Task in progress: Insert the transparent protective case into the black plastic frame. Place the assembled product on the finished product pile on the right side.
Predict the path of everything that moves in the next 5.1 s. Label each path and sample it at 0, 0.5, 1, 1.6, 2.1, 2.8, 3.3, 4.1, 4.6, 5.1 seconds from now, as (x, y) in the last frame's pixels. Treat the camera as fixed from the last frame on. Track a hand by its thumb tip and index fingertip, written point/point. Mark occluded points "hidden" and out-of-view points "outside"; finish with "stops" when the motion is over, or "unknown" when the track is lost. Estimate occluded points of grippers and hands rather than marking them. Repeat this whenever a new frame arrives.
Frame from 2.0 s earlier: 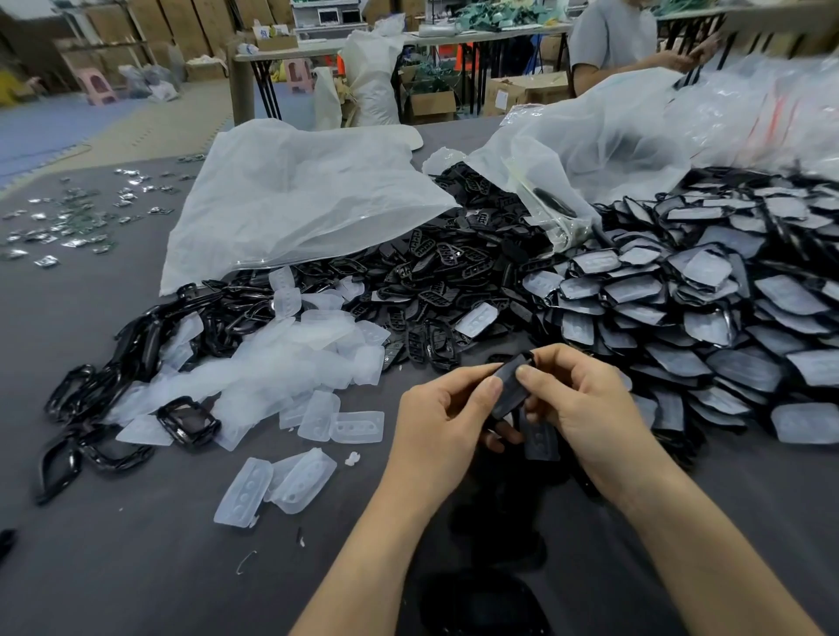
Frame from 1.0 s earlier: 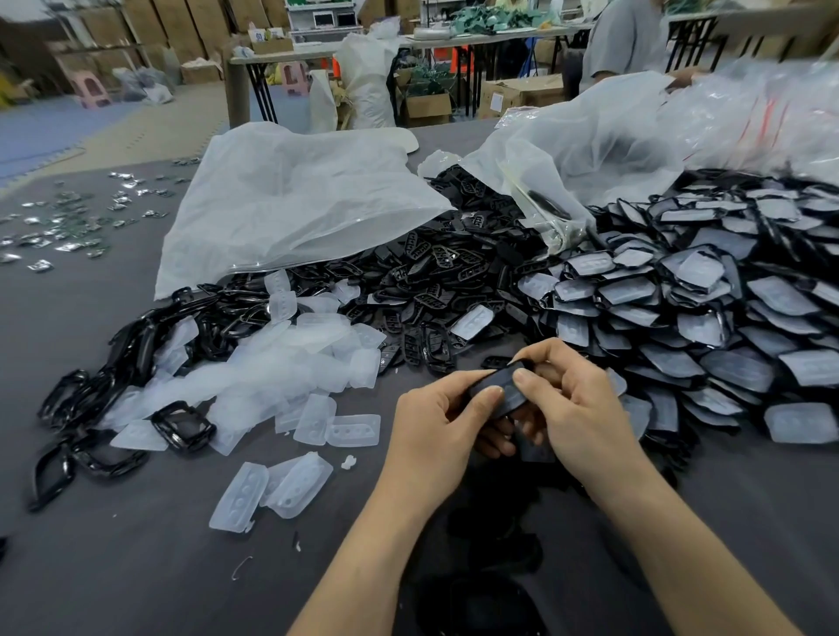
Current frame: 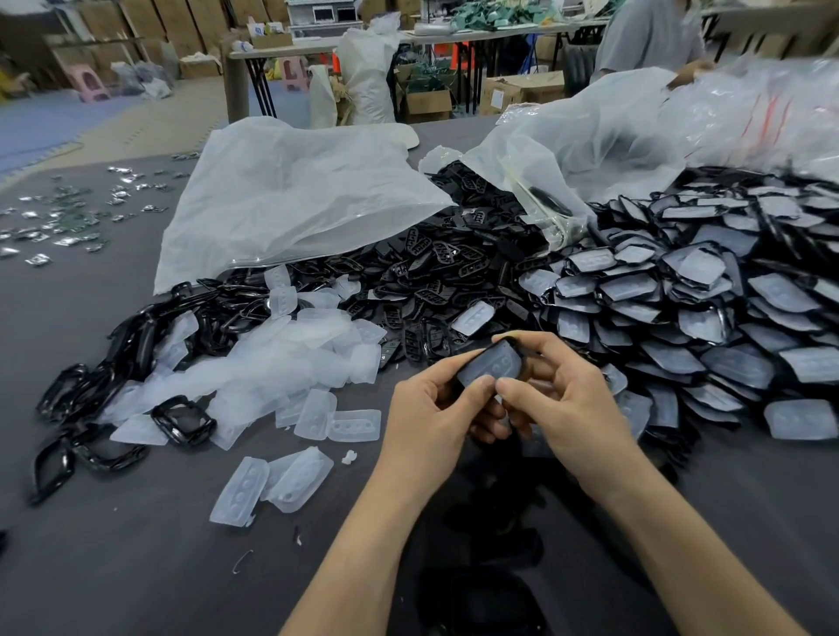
black frame with translucent cover: (490, 366) (492, 367) (495, 370) (493, 370) (499, 372) (496, 371) (512, 394) hidden hidden hidden
glossy black plastic frame: hidden hidden hidden hidden hidden hidden hidden hidden (397, 281) (418, 310)
left hand: (490, 379)/(501, 357) (493, 381)/(509, 363) (495, 382)/(512, 360) (500, 383)/(512, 361) (505, 385)/(509, 348) (497, 382)/(512, 360) (498, 380)/(519, 392) (464, 349)/(518, 368) (476, 356)/(510, 378) (423, 347)/(462, 370)
right hand: (493, 380)/(490, 345) (512, 364)/(497, 359) (539, 346)/(505, 363) (518, 356)/(509, 361) (519, 366)/(506, 366) (515, 349)/(504, 355) (507, 356)/(513, 369) (670, 208)/(691, 209) (419, 296)/(414, 290) (421, 332)/(432, 337)

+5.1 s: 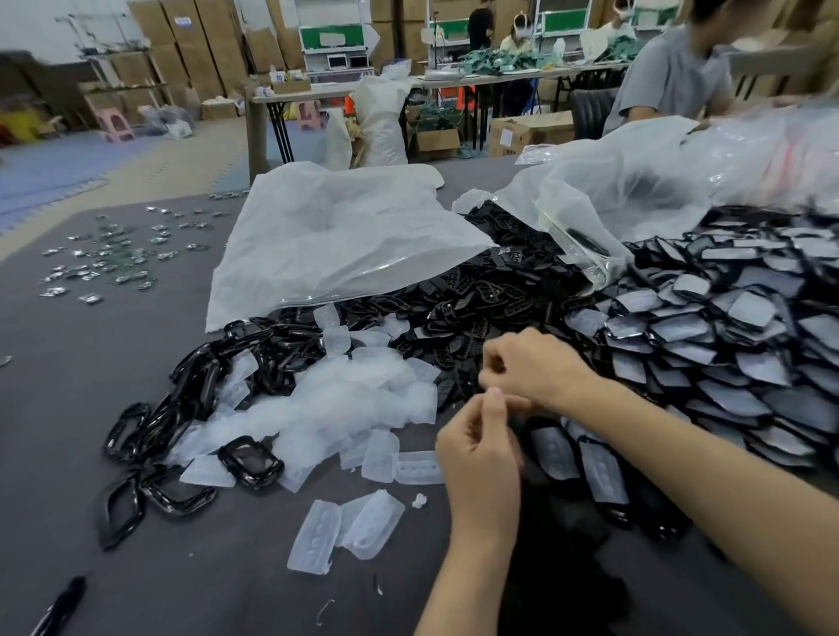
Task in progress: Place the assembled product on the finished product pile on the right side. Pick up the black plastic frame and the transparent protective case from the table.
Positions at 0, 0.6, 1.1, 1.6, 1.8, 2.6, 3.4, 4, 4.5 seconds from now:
glossy black plastic frame: (476, 349) (528, 403) (513, 398) (539, 424) (528, 405) (526, 402) (546, 416) stops
black button insert: hidden hidden hidden (591, 413) (567, 401) (561, 398) (558, 394) (549, 402) (549, 409)
left hand: (493, 388)/(535, 412) (532, 397)/(534, 373) (505, 391)/(513, 393) (573, 419)/(584, 408) (541, 402)/(556, 414) (562, 400)/(562, 392) (553, 392)/(537, 417) (567, 424)/(546, 390) (568, 423)/(565, 387)
right hand: (478, 371)/(490, 376) (521, 408)/(531, 432) (598, 366)/(579, 354) (611, 400)/(570, 344) (568, 430)/(544, 363) (572, 380)/(565, 383) (570, 382)/(579, 381) (568, 393)/(550, 388) (555, 411)/(560, 406)

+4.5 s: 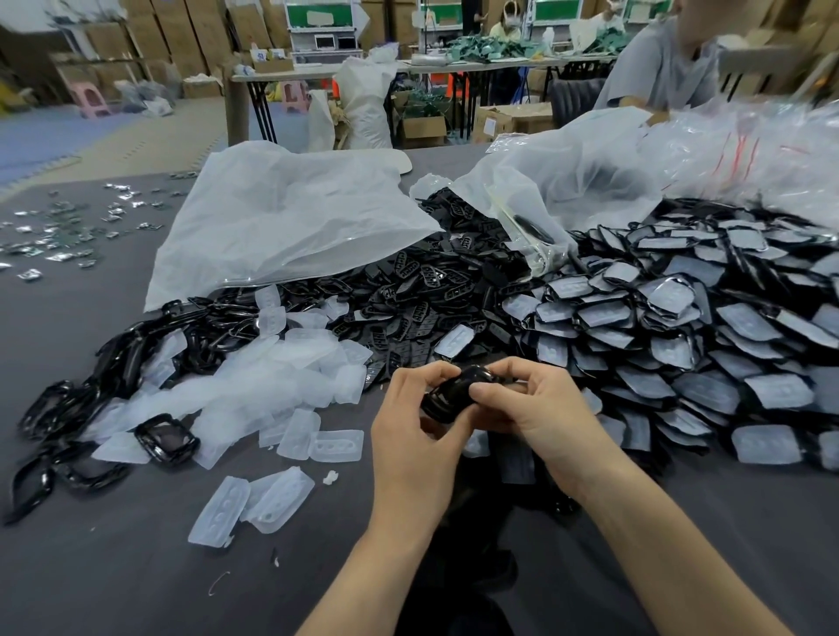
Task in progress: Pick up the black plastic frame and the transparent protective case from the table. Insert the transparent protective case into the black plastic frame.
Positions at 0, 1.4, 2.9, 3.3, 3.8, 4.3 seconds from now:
glossy black plastic frame: (455, 393) (463, 376) (322, 380) (316, 387) (375, 379) (402, 384)
black button insert: (458, 389) (466, 373) (322, 376) (316, 383) (375, 376) (402, 380)
translucent protective case: (337, 446) (337, 446) hidden hidden (442, 375) (483, 376)
left hand: (478, 403)/(466, 367) (447, 381)/(458, 369) (318, 376)/(314, 355) (314, 381)/(309, 359) (368, 370)/(367, 353) (396, 373)/(395, 354)
right hand: (466, 392)/(468, 386) (488, 362)/(468, 372) (368, 435)/(354, 429) (357, 436)/(356, 429) (455, 377)/(460, 369) (479, 366)/(475, 366)

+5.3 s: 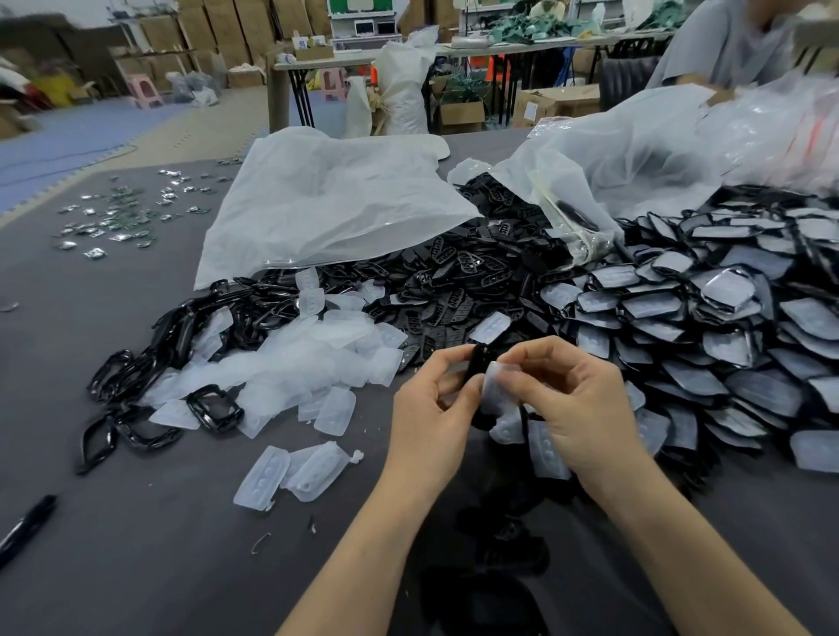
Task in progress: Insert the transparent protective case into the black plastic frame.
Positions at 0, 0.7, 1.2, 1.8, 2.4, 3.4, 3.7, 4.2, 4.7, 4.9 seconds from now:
glossy black plastic frame: (478, 380) (478, 378) (491, 380) (499, 387) (499, 398) (512, 387) (508, 389) (506, 394) (504, 402) (502, 406)
translucent protective case: (498, 389) (485, 386) (498, 390) (506, 389) (502, 399) (514, 386) (510, 390) (508, 395) (506, 403) (506, 405)
left hand: (484, 374)/(488, 351) (494, 372)/(497, 353) (505, 372)/(509, 347) (495, 388)/(510, 347) (491, 375)/(514, 360) (491, 377)/(510, 380) (485, 371)/(504, 386) (488, 377)/(497, 396) (498, 377)/(500, 403) (494, 379)/(496, 407)
right hand: (493, 372)/(499, 368) (491, 374)/(499, 371) (498, 376)/(510, 376) (503, 375)/(517, 379) (501, 382)/(513, 382) (521, 359)/(535, 385) (518, 365)/(515, 380) (510, 371)/(509, 385) (507, 371)/(501, 386) (505, 370)/(498, 390)

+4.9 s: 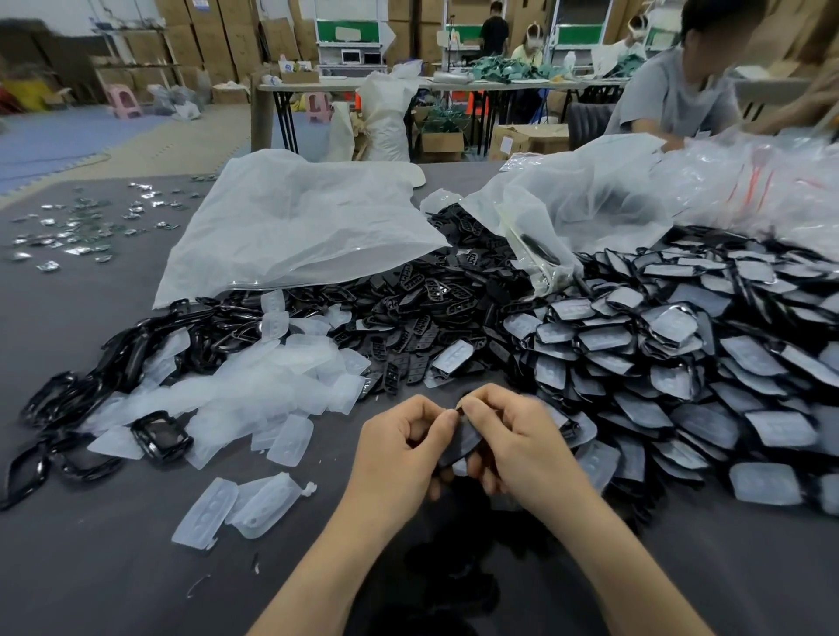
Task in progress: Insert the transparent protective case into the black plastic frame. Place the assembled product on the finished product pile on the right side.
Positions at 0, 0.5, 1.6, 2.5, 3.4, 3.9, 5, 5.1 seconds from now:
glossy black plastic frame: (459, 438) (469, 426) (457, 402) (469, 415) (472, 432) (467, 439) (596, 257) (601, 273)
translucent protective case: (459, 439) (469, 428) (457, 403) (469, 415) (473, 431) (468, 440) (597, 254) (601, 270)
left hand: (451, 411)/(452, 439) (462, 409)/(464, 426) (460, 413)/(468, 405) (471, 430)/(487, 408) (464, 404)/(480, 425) (455, 420)/(483, 436) (409, 377)/(455, 379) (383, 368)/(429, 398)
right hand: (462, 401)/(455, 422) (470, 394)/(464, 406) (480, 397)/(453, 397) (479, 384)/(492, 419) (479, 388)/(476, 405) (481, 400)/(465, 408) (605, 271)/(601, 260) (493, 300)/(484, 293)

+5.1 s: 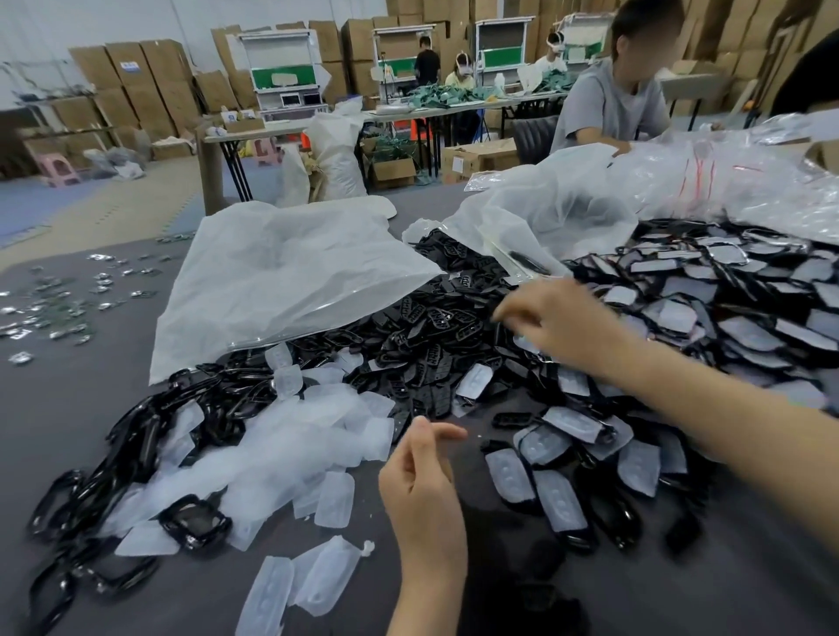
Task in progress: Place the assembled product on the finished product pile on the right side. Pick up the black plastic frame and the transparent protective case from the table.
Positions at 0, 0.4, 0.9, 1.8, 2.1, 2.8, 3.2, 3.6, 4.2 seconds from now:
glossy black plastic frame: (597, 282) (627, 339) stops
translucent protective case: (597, 279) (627, 337) stops
black button insert: hidden (421, 396) (481, 428) (470, 458) (465, 464) (489, 427) (507, 409) (507, 398) (499, 406)
glossy black plastic frame: hidden hidden hidden hidden (252, 386) (470, 430) (464, 427) (446, 427) (446, 419)
left hand: (418, 412)/(470, 434) (389, 459)/(386, 409) (413, 450)/(401, 414) (239, 422)/(237, 409) (236, 405)/(235, 403) (483, 455)/(463, 413) (480, 443)/(458, 409) (441, 436)/(447, 417) (435, 438)/(439, 409)
right hand: (504, 324)/(494, 319) (432, 376)/(412, 385) (478, 423)/(467, 409) (474, 447)/(471, 449) (464, 453)/(473, 460) (491, 421)/(482, 406) (517, 408)/(514, 400) (521, 406)/(527, 404) (517, 407)/(528, 409)

